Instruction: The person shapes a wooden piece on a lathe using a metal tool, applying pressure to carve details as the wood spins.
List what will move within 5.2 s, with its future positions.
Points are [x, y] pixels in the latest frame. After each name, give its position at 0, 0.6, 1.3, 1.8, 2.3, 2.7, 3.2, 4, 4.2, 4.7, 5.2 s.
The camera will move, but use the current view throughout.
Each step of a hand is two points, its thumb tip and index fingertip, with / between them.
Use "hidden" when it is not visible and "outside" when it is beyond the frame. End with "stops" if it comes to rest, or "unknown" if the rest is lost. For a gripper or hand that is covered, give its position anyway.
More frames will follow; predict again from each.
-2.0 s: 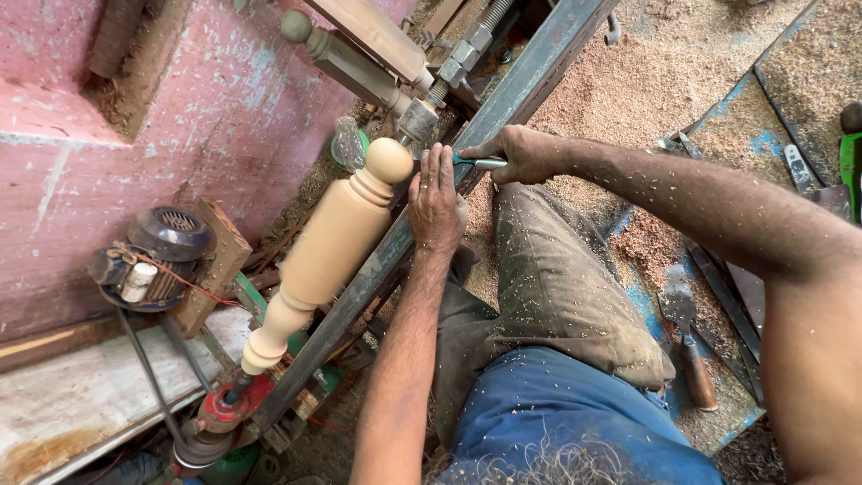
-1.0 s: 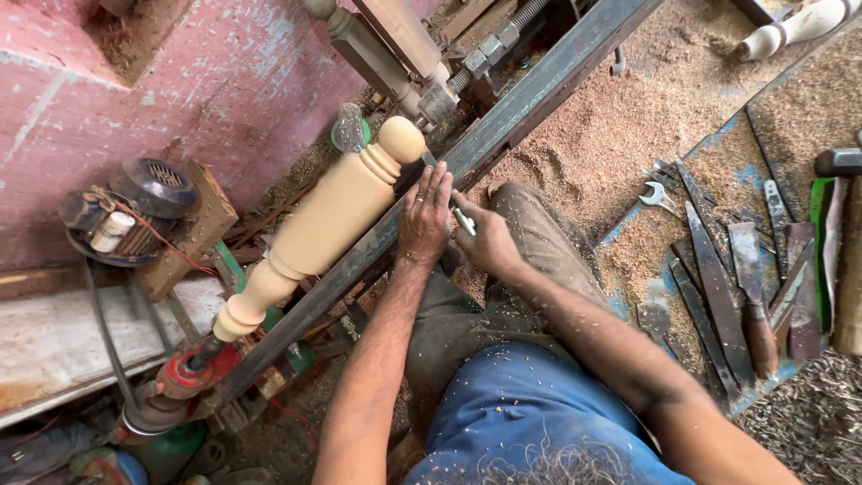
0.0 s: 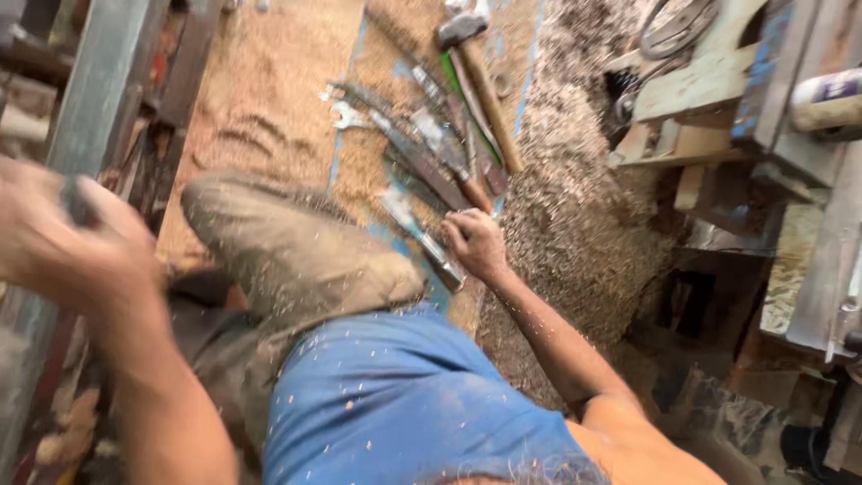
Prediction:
reddish-brown sandpaper strip: [482, 155] [347, 154] [54, 152] outside outside outside outside outside outside outside outside
left hand: [119, 221]/[120, 210] [238, 272]/[234, 259] outside outside outside outside outside outside outside outside outside
right hand: [455, 222]/[453, 215] [503, 184]/[509, 183] [72, 178]/[9, 134] outside outside outside outside outside outside [26, 197]/outside outside

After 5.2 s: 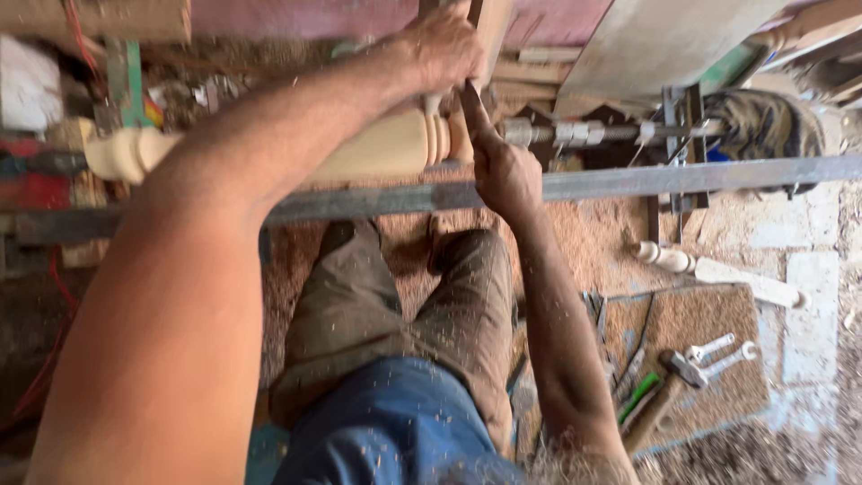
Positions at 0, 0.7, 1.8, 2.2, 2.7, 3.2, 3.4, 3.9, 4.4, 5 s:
reddish-brown sandpaper strip: [474, 105] [468, 113] [470, 104] [487, 116] [472, 130] [478, 135] [481, 137] [473, 127] [487, 125] [474, 139]
left hand: [465, 83]/[445, 75] [453, 91]/[453, 87] [476, 77]/[467, 86] [469, 61]/[462, 61] [479, 112]/[459, 112] [478, 107]/[462, 111] [482, 110]/[464, 113] [476, 99]/[457, 110] [485, 115]/[469, 122] [479, 107]/[458, 115]
right hand: [480, 151]/[470, 115] [482, 147]/[475, 129] [491, 139]/[481, 102] [498, 143]/[507, 101] [485, 139]/[478, 133] [492, 134]/[481, 134] [493, 137]/[484, 128] [485, 136]/[478, 121] [495, 149]/[486, 130] [488, 150]/[483, 127]

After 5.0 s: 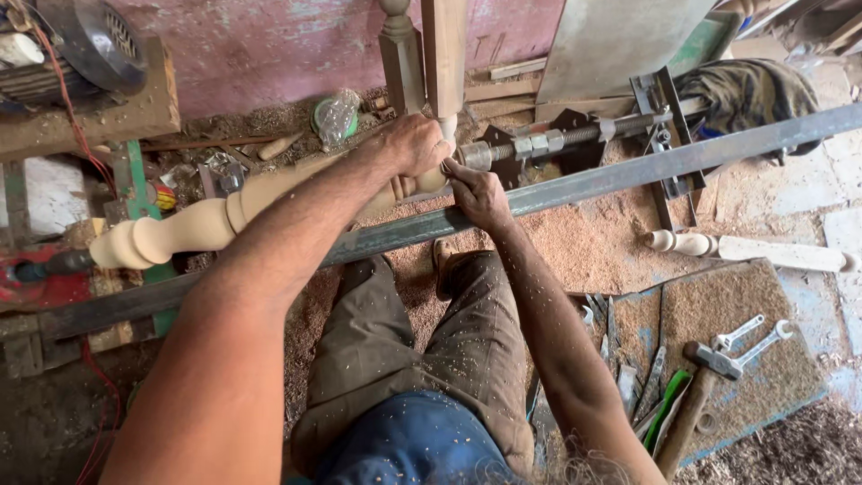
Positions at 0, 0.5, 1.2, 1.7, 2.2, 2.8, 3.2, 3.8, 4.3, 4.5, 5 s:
reddish-brown sandpaper strip: [443, 167] [442, 160] [450, 151] [449, 151] [431, 151] [423, 147] [444, 138] [446, 153] [446, 156] [448, 155] [460, 161]
left hand: [442, 138]/[425, 149] [441, 135]/[423, 157] [442, 143]/[429, 146] [440, 143]/[427, 149] [433, 131]/[419, 152] [424, 133]/[419, 138] [423, 114]/[420, 115] [434, 136]/[438, 138] [433, 137]/[430, 140] [441, 130]/[438, 135] [432, 125]/[430, 120]
right hand: [457, 175]/[448, 155] [456, 172]/[449, 149] [453, 156]/[455, 166] [455, 159]/[455, 172] [447, 158]/[451, 167] [431, 156]/[434, 162] [459, 165]/[444, 135] [470, 184]/[448, 150] [467, 177]/[454, 146] [470, 177]/[453, 142] [466, 175]/[462, 139]

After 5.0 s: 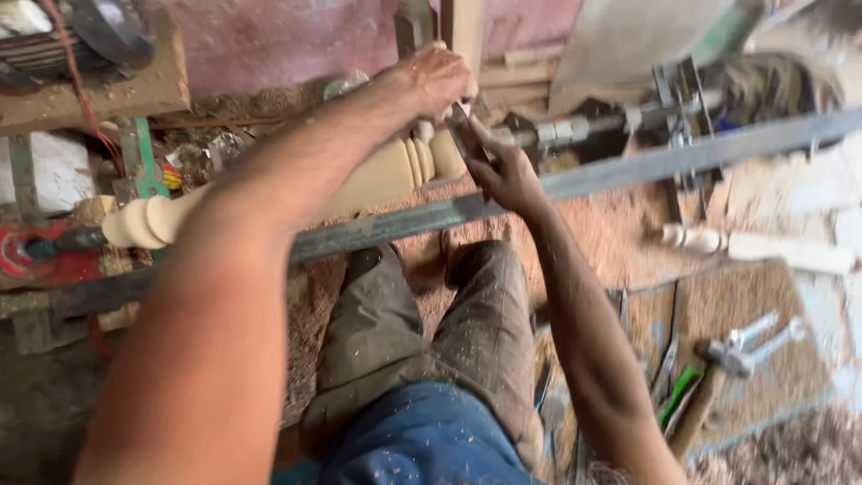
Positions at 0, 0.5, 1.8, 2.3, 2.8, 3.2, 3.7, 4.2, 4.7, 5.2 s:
reddish-brown sandpaper strip: [466, 137] [447, 120] [447, 129] [445, 123] [446, 123] [435, 129] [438, 123] [440, 130] [445, 123] [450, 141]
left hand: [438, 97]/[435, 92] [454, 99]/[436, 94] [429, 117]/[428, 89] [429, 110]/[425, 91] [429, 109]/[416, 96] [428, 115]/[417, 108] [422, 104]/[418, 93] [437, 95]/[424, 98] [437, 101]/[426, 114] [438, 101]/[433, 90]
right hand: [472, 153]/[469, 114] [478, 162]/[442, 113] [455, 163]/[445, 132] [451, 162]/[442, 126] [459, 149]/[440, 121] [440, 161]/[430, 124] [446, 153]/[438, 130] [447, 152]/[441, 133] [457, 158]/[442, 112] [467, 156]/[461, 159]

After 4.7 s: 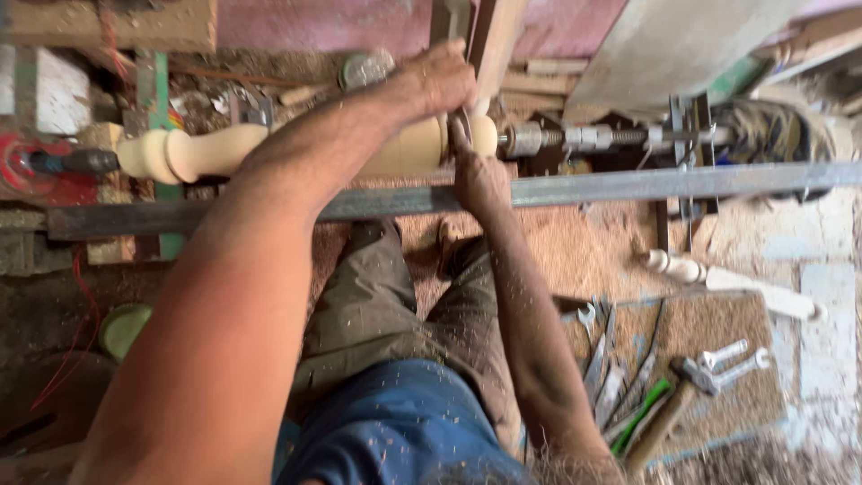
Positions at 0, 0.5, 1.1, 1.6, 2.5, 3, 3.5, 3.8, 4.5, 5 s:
reddish-brown sandpaper strip: [459, 129] [460, 148] [463, 129] [480, 131] [458, 159] [484, 150] [477, 145] [457, 146] [461, 147] [476, 143]
left hand: [454, 108]/[442, 118] [455, 108]/[452, 97] [457, 98]/[452, 94] [507, 111]/[485, 100] [468, 130]/[457, 126] [471, 126]/[459, 126] [470, 126]/[455, 127] [475, 112]/[455, 116] [501, 122]/[475, 119] [481, 126]/[457, 123]
right hand: [466, 163]/[458, 117] [475, 163]/[469, 166] [470, 171]/[472, 127] [493, 167]/[489, 136] [478, 162]/[476, 136] [495, 160]/[490, 137] [485, 157]/[479, 143] [477, 162]/[476, 149] [477, 179]/[468, 133] [487, 152]/[484, 130]

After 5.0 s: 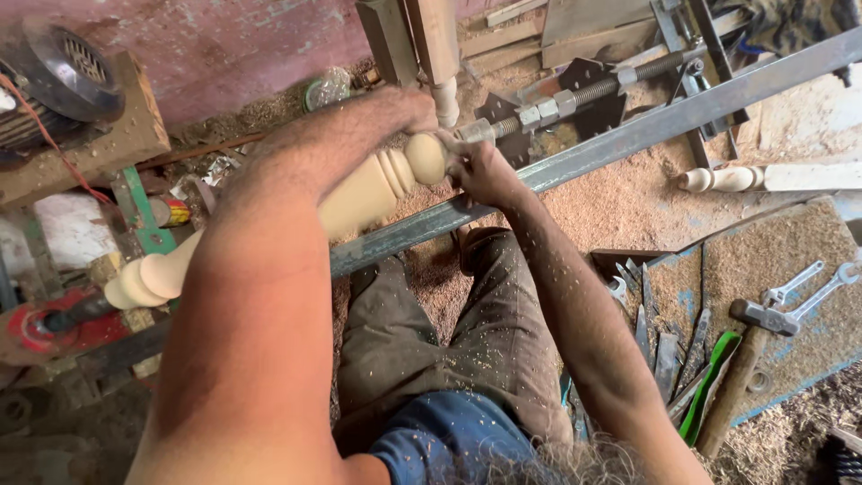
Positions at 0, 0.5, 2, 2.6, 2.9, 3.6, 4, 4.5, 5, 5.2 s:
reddish-brown sandpaper strip: [447, 141] [455, 149] [662, 271] [690, 376] [693, 363] stops
green-backed sandpaper strip: [708, 385] [708, 385] [708, 385] [708, 385] [725, 411] [734, 382] [538, 204] [407, 156] stops
left hand: [445, 125]/[419, 131] [477, 112]/[438, 123] [448, 336]/[458, 325] outside/[571, 466] outside [608, 481]/[648, 458] [524, 178]/[493, 145] [391, 139]/[386, 126] [389, 157]/[388, 127] [394, 139]/[391, 119]
right hand: [454, 162]/[444, 136] [460, 159]/[460, 144] [636, 314]/[623, 319] [638, 440]/[643, 441] [669, 431]/[674, 430] [740, 423]/[746, 409] [560, 240]/[564, 202] [424, 209]/[410, 162] [422, 194]/[405, 161] [421, 192]/[406, 162]

